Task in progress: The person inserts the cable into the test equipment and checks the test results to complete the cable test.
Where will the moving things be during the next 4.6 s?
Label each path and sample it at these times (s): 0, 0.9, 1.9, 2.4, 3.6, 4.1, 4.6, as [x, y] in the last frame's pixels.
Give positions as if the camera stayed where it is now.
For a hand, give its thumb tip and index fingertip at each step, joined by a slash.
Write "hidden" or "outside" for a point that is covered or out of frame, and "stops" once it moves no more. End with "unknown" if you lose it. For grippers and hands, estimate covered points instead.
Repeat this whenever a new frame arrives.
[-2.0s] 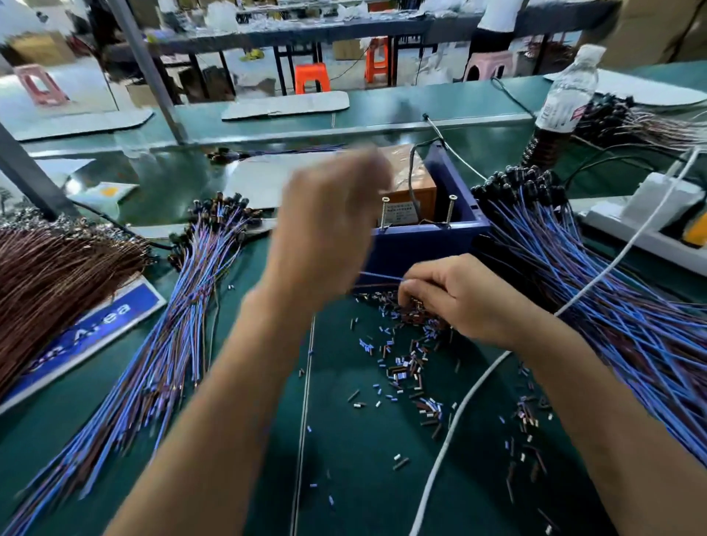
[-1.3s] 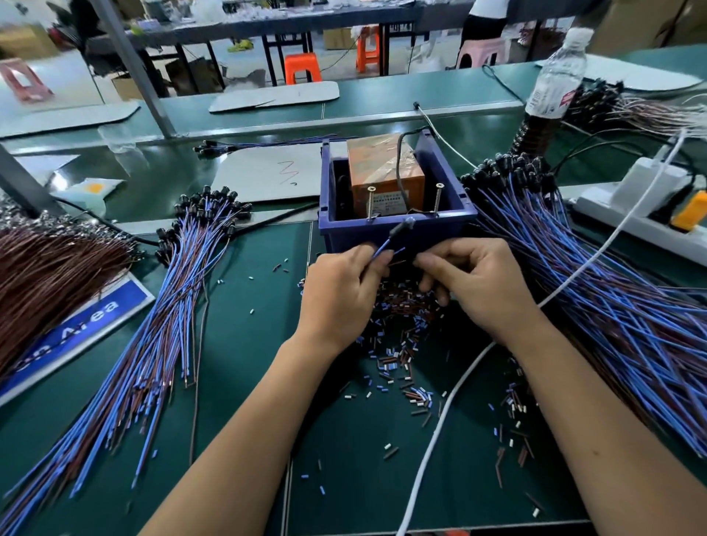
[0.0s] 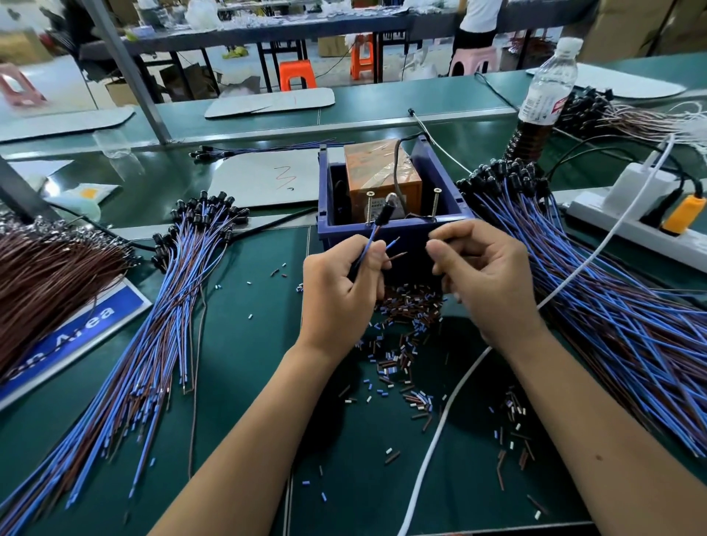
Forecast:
blue and brown cable with small bulb: [369, 242] [363, 254] [326, 252] [323, 252] [371, 231] outside outside
left hand: [373, 239]/[379, 272] [367, 233]/[372, 257] [352, 234]/[358, 224] [352, 233]/[361, 226] [408, 217]/[417, 214] outside outside
right hand: [432, 241]/[433, 244] [424, 238]/[422, 246] [459, 227]/[450, 211] [458, 229]/[447, 215] [486, 219]/[494, 194] outside outside

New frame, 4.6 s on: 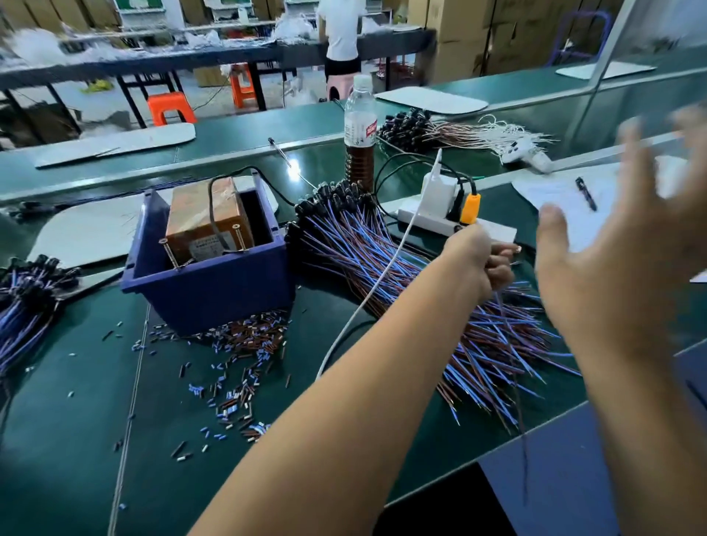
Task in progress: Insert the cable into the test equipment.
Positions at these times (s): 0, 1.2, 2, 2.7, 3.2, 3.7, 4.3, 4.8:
blue and brown cable with small bulb: hidden hidden hidden hidden outside [106, 296] [217, 305] [213, 316]
left hand: [482, 247]/[499, 248] [34, 253]/[53, 292] outside outside outside outside/[13, 203] [224, 299]/[230, 284] [212, 300]/[214, 287]
right hand: [560, 220]/[602, 173] [151, 323]/[152, 325] [57, 415]/[82, 407] [57, 404]/[88, 402] outside/[5, 340] [226, 294]/[216, 301] [237, 295]/[229, 292] [236, 307]/[232, 309]

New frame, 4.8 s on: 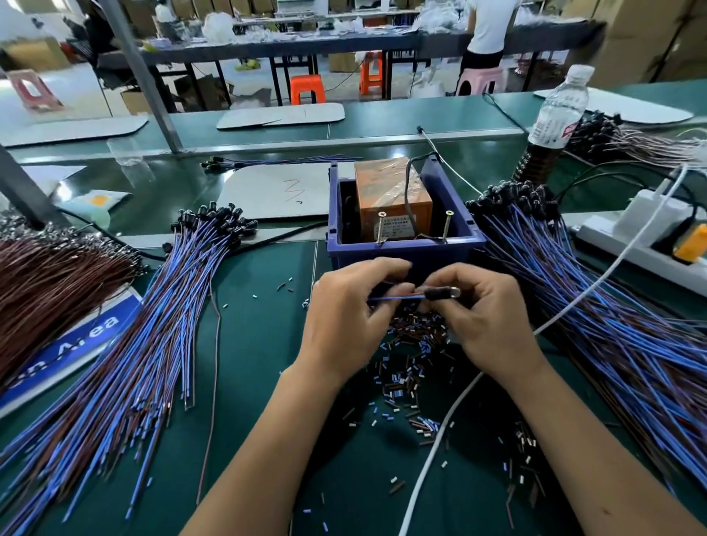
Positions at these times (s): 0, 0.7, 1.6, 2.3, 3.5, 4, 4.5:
blue and brown cable with small bulb: [398, 297] [396, 290] [397, 271] [399, 270] [378, 326] [394, 335] [400, 339]
left hand: [401, 281]/[405, 269] [405, 291]/[411, 289] [409, 275]/[409, 287] [408, 271]/[410, 288] [354, 245]/[352, 237] [353, 251]/[365, 253] [360, 252]/[371, 253]
right hand: [418, 294]/[421, 295] [427, 281]/[423, 294] [434, 271]/[431, 276] [448, 270]/[439, 277] [476, 245]/[472, 251] [473, 243]/[462, 232] [464, 248]/[453, 234]

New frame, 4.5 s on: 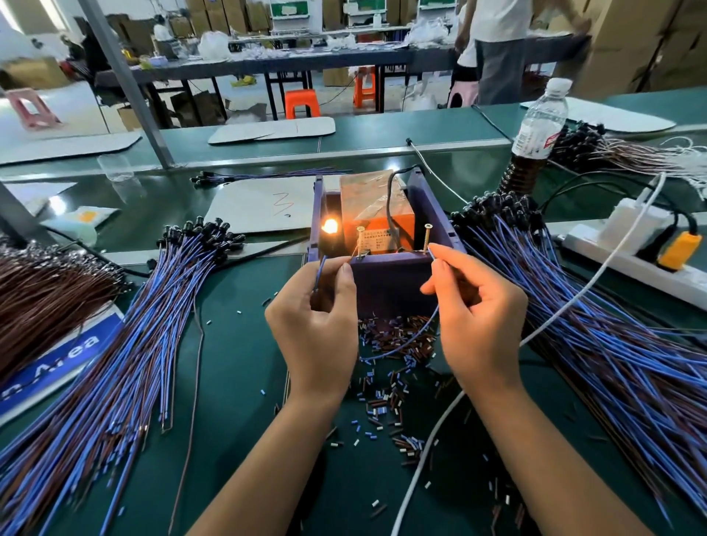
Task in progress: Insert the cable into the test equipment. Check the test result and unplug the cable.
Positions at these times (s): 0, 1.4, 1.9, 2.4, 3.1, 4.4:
blue and brown cable with small bulb: [381, 355] [607, 264] [588, 297] hidden hidden hidden
left hand: [339, 267]/[351, 267] [577, 217]/[593, 219] [573, 239]/[530, 277] [200, 240]/[206, 265] [174, 300]/[149, 296] [198, 298]/[188, 297]
right hand: [444, 260]/[433, 246] [652, 303]/[650, 337] [602, 319]/[614, 321] [279, 366]/[290, 365] [223, 343]/[228, 340] [234, 340]/[223, 341]

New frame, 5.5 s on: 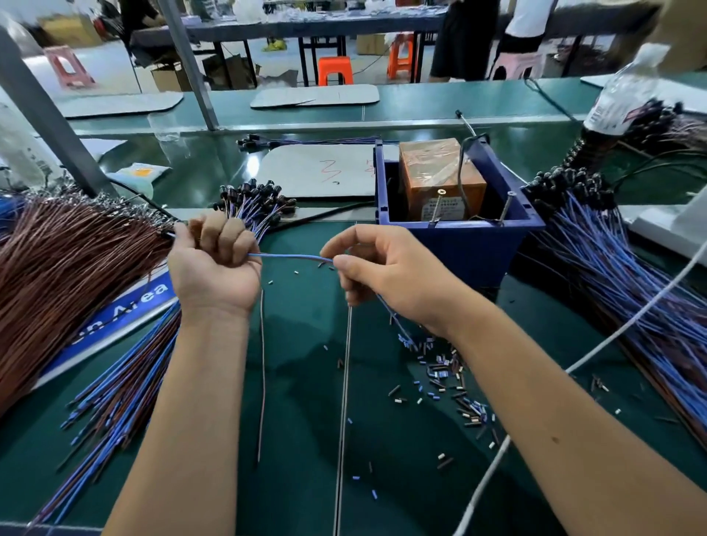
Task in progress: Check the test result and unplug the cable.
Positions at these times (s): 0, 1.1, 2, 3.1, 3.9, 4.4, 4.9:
blue and brown cable with small bulb: [300, 257] [426, 285] [398, 256] [406, 299] [419, 310] [417, 310] [432, 311]
left hand: [190, 217]/[197, 231] [422, 282]/[430, 282] [409, 258]/[417, 279] [389, 234]/[393, 217] [410, 246]/[420, 221] [407, 248]/[419, 223] [423, 244]/[439, 222]
right hand: [340, 262]/[331, 264] [462, 280]/[461, 287] [487, 259]/[486, 261] [517, 238]/[515, 240] [526, 234]/[519, 218] [525, 236]/[521, 218] [540, 237]/[537, 218]

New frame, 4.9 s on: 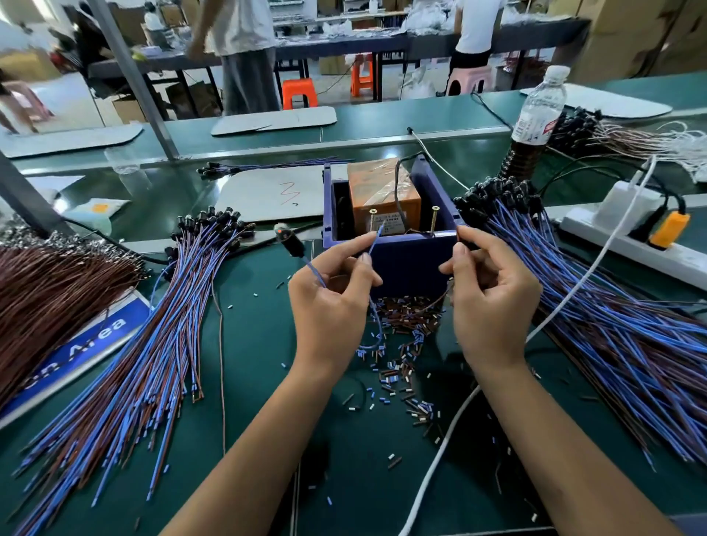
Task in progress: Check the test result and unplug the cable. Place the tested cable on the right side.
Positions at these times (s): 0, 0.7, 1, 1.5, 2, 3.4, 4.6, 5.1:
blue and brown cable with small bulb: [377, 320] outside outside [625, 234] [633, 255] hidden hidden hidden
left hand: [362, 259]/[374, 239] outside [702, 277]/outside [596, 189]/[610, 180] [568, 223]/[590, 233] [282, 217]/[286, 249] [233, 262]/[227, 289] [200, 278]/[194, 277]
right hand: [464, 244]/[462, 227] outside outside [641, 249]/[636, 273] [685, 260]/[690, 272] [365, 270]/[354, 268] [251, 328]/[252, 335] [255, 329]/[252, 335]

